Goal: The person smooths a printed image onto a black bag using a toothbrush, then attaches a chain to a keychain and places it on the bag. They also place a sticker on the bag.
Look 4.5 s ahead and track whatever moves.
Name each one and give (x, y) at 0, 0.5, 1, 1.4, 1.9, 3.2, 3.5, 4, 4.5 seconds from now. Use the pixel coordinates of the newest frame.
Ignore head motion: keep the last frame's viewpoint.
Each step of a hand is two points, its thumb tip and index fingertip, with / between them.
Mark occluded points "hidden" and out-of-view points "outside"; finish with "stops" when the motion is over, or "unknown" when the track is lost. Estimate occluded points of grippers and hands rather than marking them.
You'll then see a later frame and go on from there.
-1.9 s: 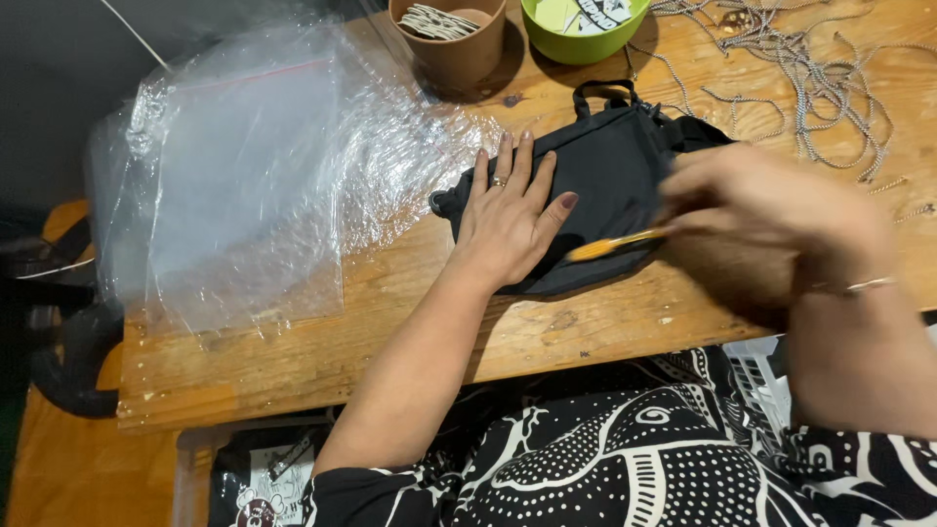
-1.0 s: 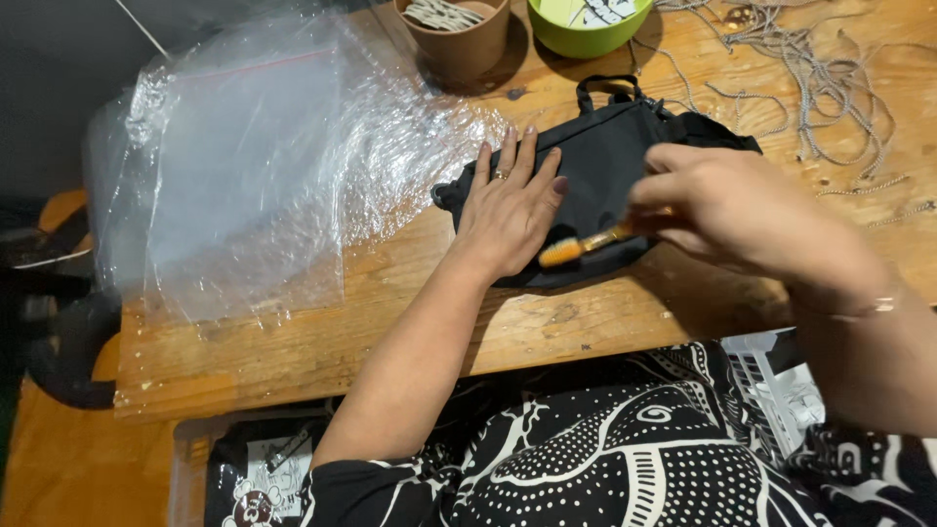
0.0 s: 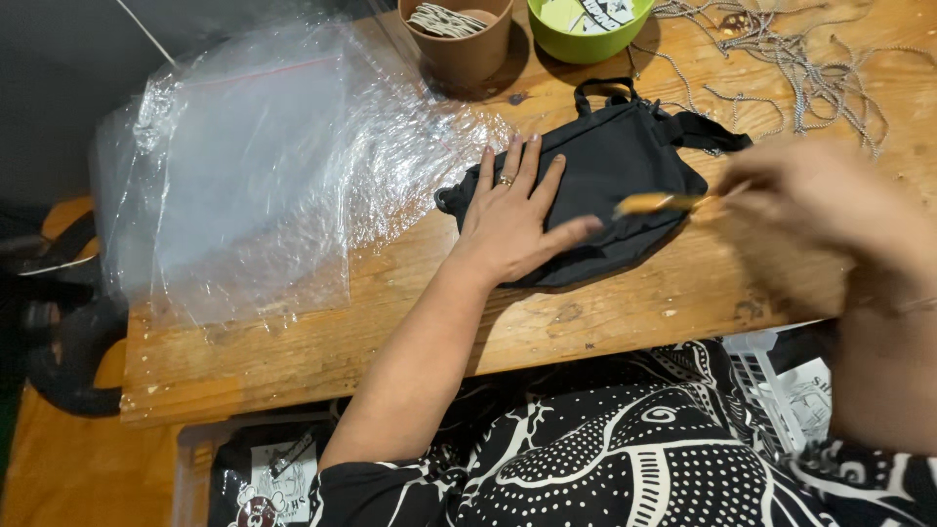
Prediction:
black bag with printed picture: (583, 190) (586, 193) (588, 200) (595, 198) (599, 191) (549, 121) (566, 189) (573, 209) (569, 202)
orange toothbrush: (685, 203) (687, 155) (692, 109) (605, 144) (681, 141) (676, 165) (682, 135) (633, 122) (626, 155)
left hand: (598, 224)/(563, 155) (611, 238)/(554, 165) (576, 223)/(595, 198) (599, 240)/(604, 201) (606, 241)/(589, 181) (525, 184)/(518, 139) (560, 196)/(522, 159) (576, 178)/(558, 137) (545, 181)/(524, 126)
right hand: (734, 199)/(725, 192) (711, 158)/(710, 152) (707, 111)/(720, 117) (615, 148)/(617, 142) (696, 144)/(703, 145) (668, 188)/(661, 161) (643, 199)/(641, 173) (620, 148)/(625, 111) (656, 173)/(635, 164)

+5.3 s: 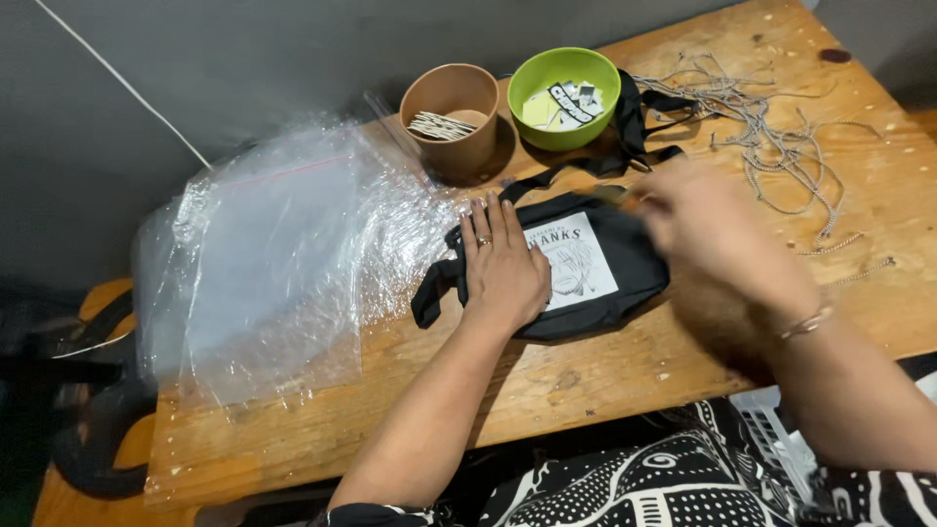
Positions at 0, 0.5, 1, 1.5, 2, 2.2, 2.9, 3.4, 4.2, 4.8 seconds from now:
orange toothbrush: (630, 201) (584, 217) (576, 217) (585, 222) (569, 245) (609, 222) (603, 224) (569, 253) (623, 227) (582, 256)
left hand: (536, 250)/(507, 202) (536, 256)/(502, 196) (533, 244)/(493, 191) (545, 232)/(498, 195) (542, 231)/(496, 195) (543, 233)/(497, 195) (554, 235)/(509, 199) (555, 237)/(503, 193) (545, 244)/(523, 208) (534, 243)/(520, 206)
right hand: (645, 207)/(635, 204) (604, 236)/(596, 221) (583, 239)/(572, 224) (597, 238)/(589, 222) (580, 260)/(573, 243) (616, 236)/(614, 225) (608, 239)/(607, 224) (577, 263)/(575, 251) (625, 239)/(635, 233) (589, 269)/(591, 257)

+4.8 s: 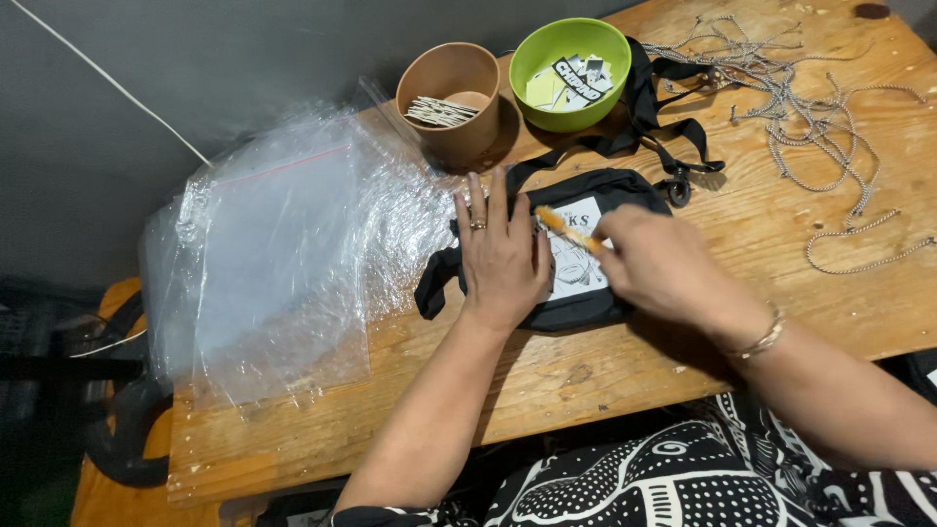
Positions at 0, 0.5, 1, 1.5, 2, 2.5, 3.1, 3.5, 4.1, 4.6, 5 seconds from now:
orange toothbrush: (591, 244) (639, 204) (682, 185) (652, 240) (641, 165) (597, 214) (587, 191) (579, 210) (598, 204) (672, 186) (550, 278)
left hand: (540, 233)/(524, 195) (545, 233)/(520, 193) (546, 237)/(523, 192) (588, 274)/(540, 203) (595, 283)/(533, 202) (599, 293)/(507, 192) (601, 304)/(504, 184) (596, 298)/(508, 190) (597, 298)/(514, 190) (588, 269)/(531, 198) (584, 276)/(539, 206)
right hand: (599, 258)/(601, 244) (644, 208)/(650, 217) (704, 181)/(701, 177) (671, 227)/(661, 233) (658, 157)/(653, 148) (609, 213)/(604, 202) (604, 196)/(600, 189) (589, 208)/(589, 201) (603, 204)/(609, 199) (704, 178)/(692, 185) (560, 275)/(559, 268)

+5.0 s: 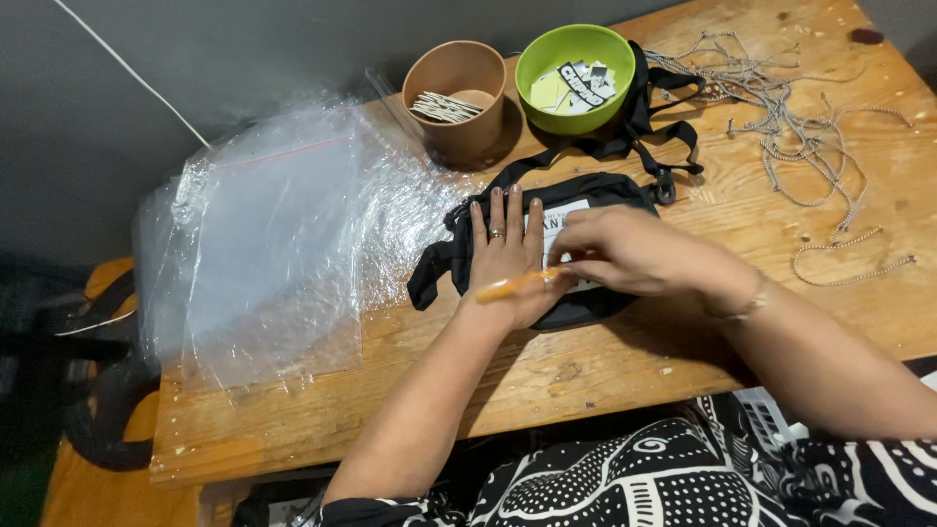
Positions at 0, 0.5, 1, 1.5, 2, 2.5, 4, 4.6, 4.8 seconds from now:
orange toothbrush: (546, 275) (622, 179) (698, 159) (654, 179) (684, 167) (656, 180) (554, 196) (518, 246) (542, 183)
left hand: (580, 275)/(538, 204) (587, 271)/(543, 208) (590, 273)/(516, 188) (590, 277)/(511, 186) (588, 273)/(527, 195) (529, 204)/(518, 172) (603, 295)/(594, 245) stops
right hand: (556, 272)/(556, 266) (639, 190)/(628, 177) (730, 160)/(708, 159) (683, 179)/(671, 178) (724, 170)/(712, 173) (683, 183)/(671, 171) (582, 197)/(565, 200) (545, 236)/(524, 232) (563, 193)/(548, 183)

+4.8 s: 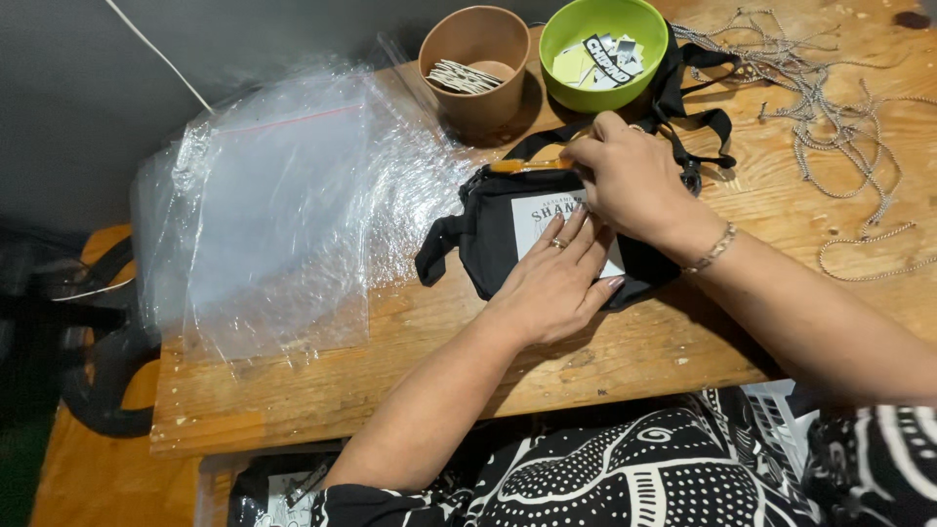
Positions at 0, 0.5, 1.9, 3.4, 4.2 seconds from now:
black bag with printed picture: (571, 239) (569, 237) (567, 234) (587, 269) (584, 266)
orange toothbrush: (561, 164) (533, 227) (692, 193) (627, 179) (601, 179)
left hand: (622, 281)/(612, 234) (613, 282)/(605, 244) (558, 212)/(543, 165) (570, 222)/(557, 209) (570, 223)/(547, 210)
right hand: (581, 175)/(566, 164) (551, 219)/(538, 219) (719, 206)/(725, 221) (635, 185)/(634, 171) (603, 165)/(575, 135)

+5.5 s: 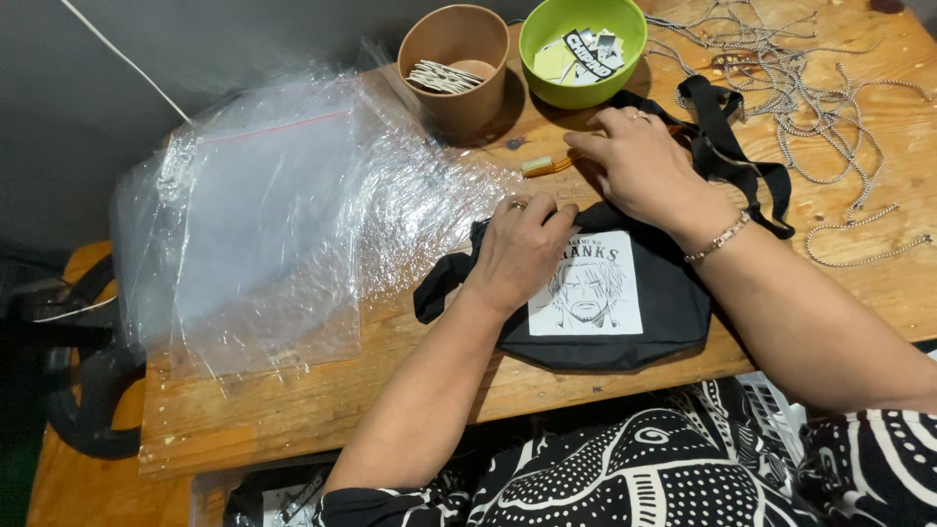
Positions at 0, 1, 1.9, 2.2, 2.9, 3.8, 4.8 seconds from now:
black bag with printed picture: (589, 287) (572, 271) (563, 261) stops
left hand: (570, 224)/(570, 215) (550, 204)/(542, 200) (546, 197)/(523, 196) (542, 198)/(519, 199) (539, 196)/(510, 210) (536, 231)/(500, 209) (533, 200)/(520, 160)
right hand: (582, 163)/(569, 146) (585, 212)/(582, 194) (571, 196)/(565, 186) (574, 204)/(575, 182) (555, 192)/(582, 187) (558, 197)/(579, 189) (560, 199)/(579, 191)

